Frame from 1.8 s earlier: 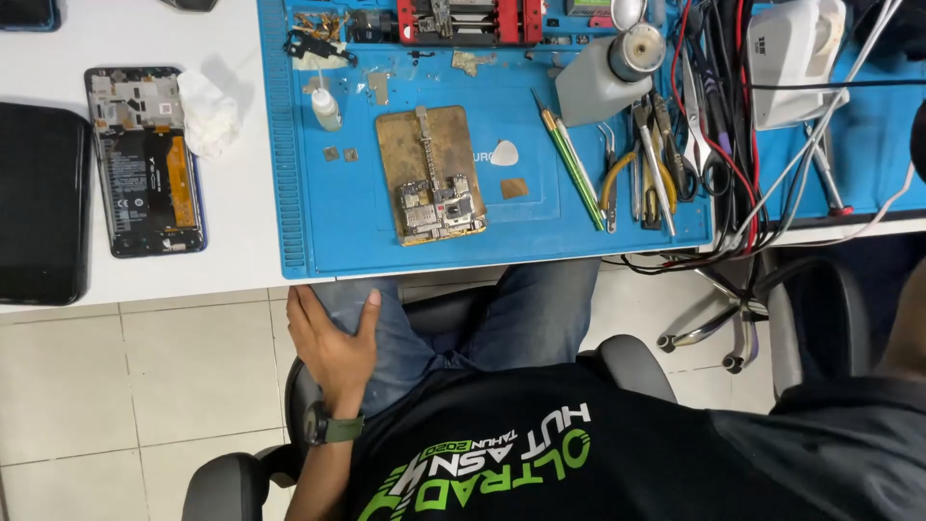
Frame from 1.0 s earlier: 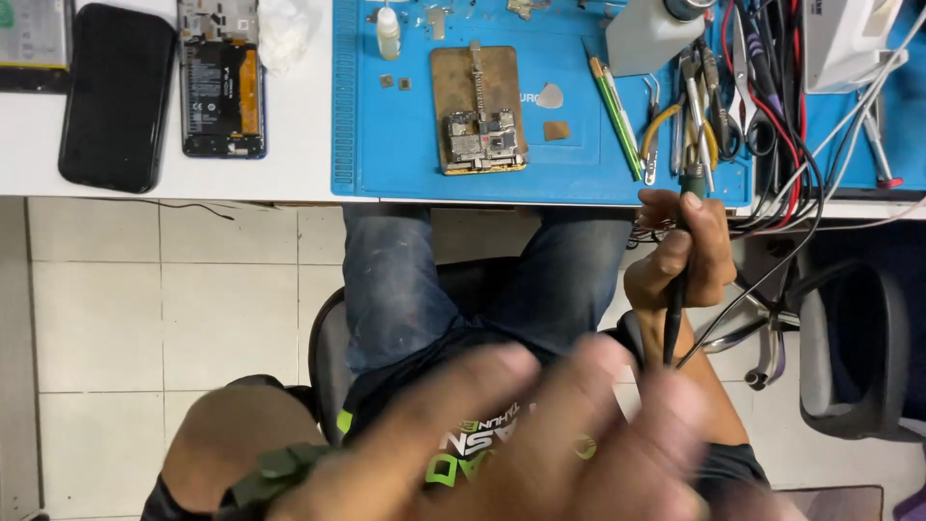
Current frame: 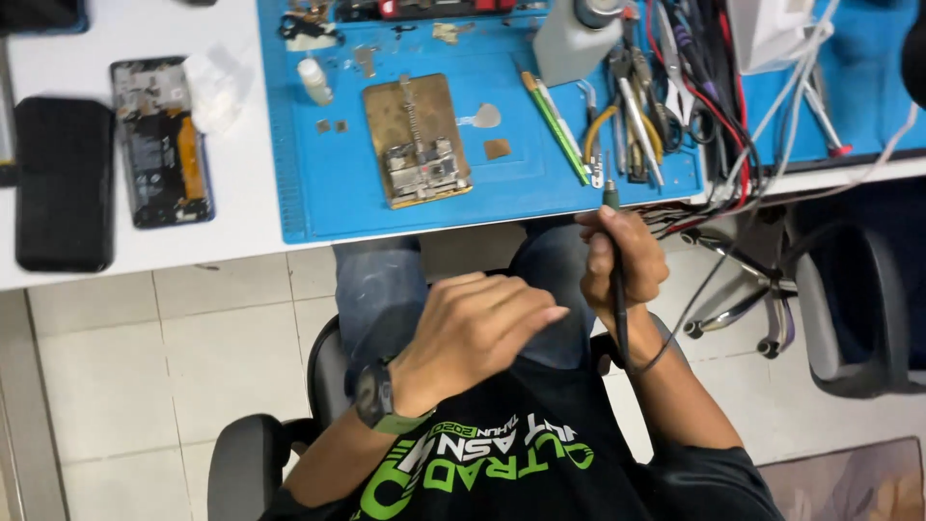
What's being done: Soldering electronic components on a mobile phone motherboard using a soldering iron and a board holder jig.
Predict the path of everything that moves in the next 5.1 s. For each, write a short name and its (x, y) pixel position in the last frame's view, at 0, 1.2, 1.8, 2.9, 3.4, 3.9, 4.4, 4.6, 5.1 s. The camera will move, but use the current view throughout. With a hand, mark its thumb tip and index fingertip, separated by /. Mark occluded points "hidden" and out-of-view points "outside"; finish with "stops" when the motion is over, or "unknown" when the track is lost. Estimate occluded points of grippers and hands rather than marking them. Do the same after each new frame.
green and black soldering iron: (615, 253) (694, 264) (617, 228) (687, 41) (672, 35) (568, 227) (492, 213) (487, 210) (496, 162)
thin copper solder wick strip: hidden hidden hidden hidden hidden hidden (448, 234) (451, 234) (417, 212)
left hand: (566, 314)/(551, 311) (621, 192)/(608, 134) (412, 268)/(365, 239) (363, 264)/(340, 248) (364, 269)/(345, 248) (506, 272)/(488, 238) (449, 240)/(425, 215) (448, 236)/(445, 219) (408, 217)/(411, 214)
right hand: (605, 236)/(603, 213) (679, 263)/(689, 240) (601, 228)/(606, 209) (669, 57)/(670, 29) (668, 58)/(661, 31) (537, 244)/(547, 213) (467, 234)/(470, 201) (466, 230)/(464, 199) (461, 198)/(478, 157)

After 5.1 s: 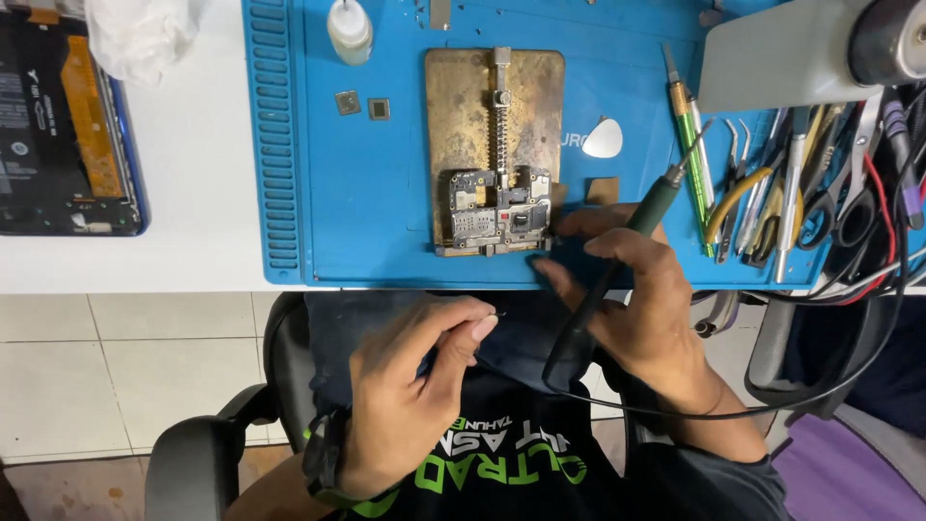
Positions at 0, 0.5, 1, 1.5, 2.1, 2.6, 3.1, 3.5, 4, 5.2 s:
green and black soldering iron: (622, 253) (623, 256) (631, 280) (632, 265) (669, 237) (617, 252) (608, 268) (602, 268) (639, 265) (631, 312)
thin copper solder wick strip: (495, 316) (501, 285) (528, 283) (535, 293) (510, 264) (490, 279) (445, 274) (437, 275) (511, 272) (499, 243)
left hand: (481, 321)/(484, 313) (486, 297)/(490, 272) (520, 296)/(527, 274) (530, 329)/(527, 290) (505, 282)/(489, 266) (492, 300)/(473, 268) (443, 299)/(426, 272) (422, 310)/(422, 285) (509, 285)/(493, 284) (509, 272)/(493, 262)
right hand: (546, 273)/(602, 246) (540, 273)/(599, 255) (557, 318)/(598, 280) (557, 310)/(608, 272) (578, 266)/(635, 236) (546, 273)/(578, 241) (534, 281)/(571, 261) (537, 282)/(564, 255) (581, 290)/(608, 254) (612, 316)/(625, 288)

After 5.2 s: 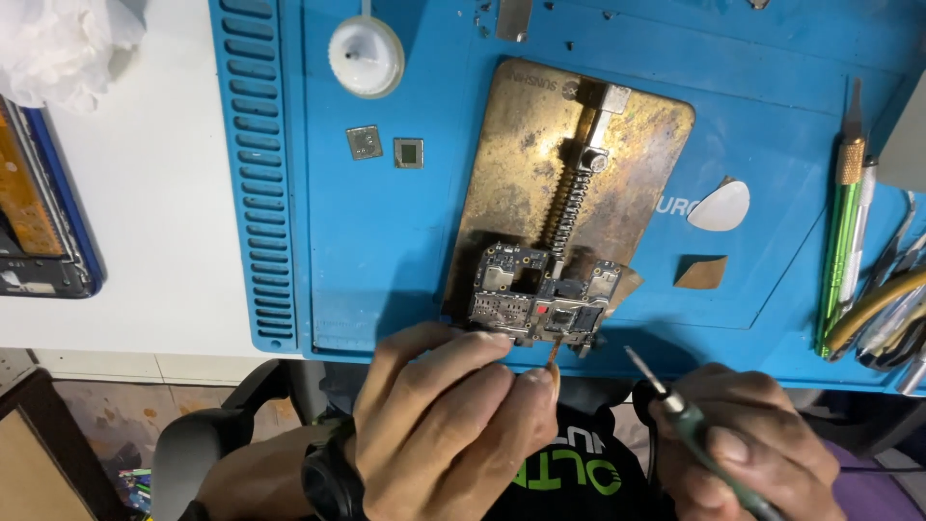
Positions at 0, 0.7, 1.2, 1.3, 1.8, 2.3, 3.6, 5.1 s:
green and black soldering iron: (716, 456) (639, 431) (660, 459) (664, 462) (651, 436) stops
thin copper solder wick strip: (554, 352) (431, 314) (448, 346) stops
left hand: (562, 390)/(544, 386) (430, 335)/(417, 335) (446, 358)/(433, 356) (446, 355)/(433, 355) (451, 358)/(434, 359) (452, 359)/(437, 361) (460, 364)/(440, 363) (458, 369)/(440, 365)
right hand: (688, 448)/(713, 422) (608, 416)/(618, 395) (618, 437)/(629, 408) (620, 442)/(634, 414) (606, 425)/(619, 388) stops

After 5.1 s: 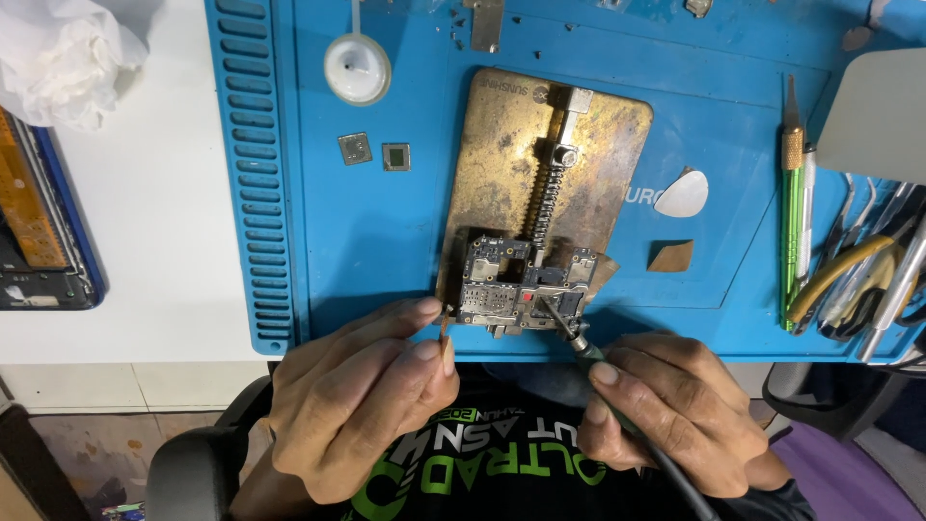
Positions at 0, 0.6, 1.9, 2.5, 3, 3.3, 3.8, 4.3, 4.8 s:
green and black soldering iron: (627, 407) (629, 406) (635, 406) (634, 408) (632, 411) (628, 410) (628, 411) (628, 412) (653, 435)
left hand: (449, 357)/(432, 350) (451, 359)/(433, 351) (446, 352)/(434, 346) (445, 349)/(434, 347) (448, 355)/(435, 347) (450, 356)/(435, 348) (450, 357)/(438, 348) (452, 361)/(437, 350) (439, 341)/(424, 339)
right hand: (592, 400)/(601, 371) (594, 400)/(605, 369) (596, 407)/(611, 372) (595, 407)/(605, 375) (593, 403)/(600, 373) (592, 403)/(599, 374) (596, 401)/(598, 371) (593, 403)/(599, 374) (622, 420)/(627, 389)

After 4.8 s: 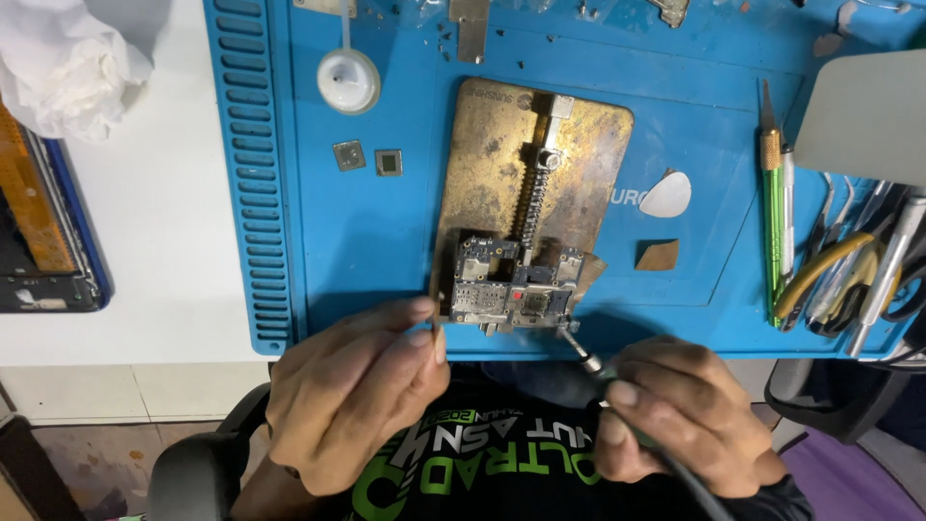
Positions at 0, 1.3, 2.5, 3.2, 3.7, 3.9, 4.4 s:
green and black soldering iron: (641, 427) (750, 474) (603, 416) stops
brass board holder jig with clamped phone motherboard: (530, 205) (539, 238) (524, 263) stops
thin copper solder wick strip: (435, 318) (396, 261) (377, 242) stops
left hand: (433, 337)/(418, 334) (553, 350)/(402, 405) (481, 387)/(367, 359) (481, 384)/(392, 349) stops
right hand: (611, 412)/(615, 382) (706, 444)/(729, 399) (570, 408)/(577, 378) stops

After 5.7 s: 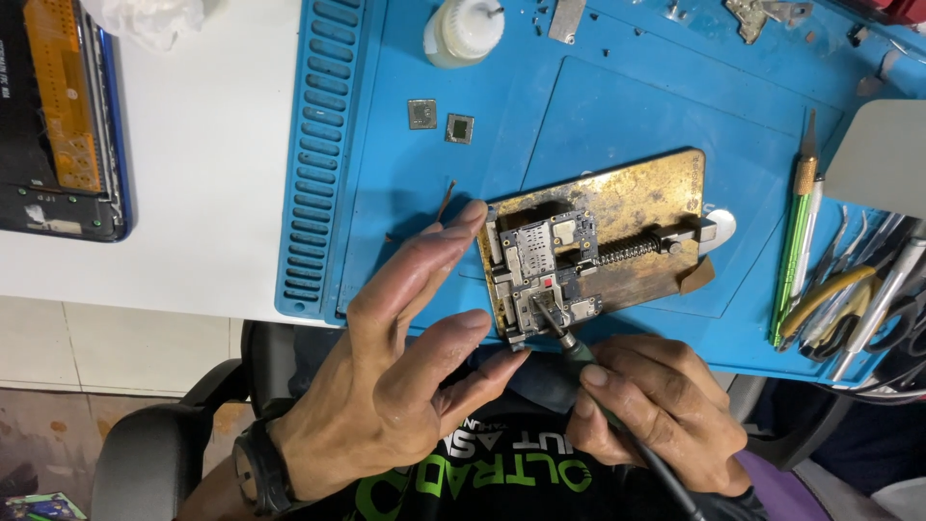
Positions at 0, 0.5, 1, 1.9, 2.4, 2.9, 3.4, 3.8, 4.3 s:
right hand: (578, 404)/(592, 373) (581, 409)/(596, 377) (579, 404)/(593, 371) (579, 407)/(596, 373) (586, 404)/(604, 370) stops

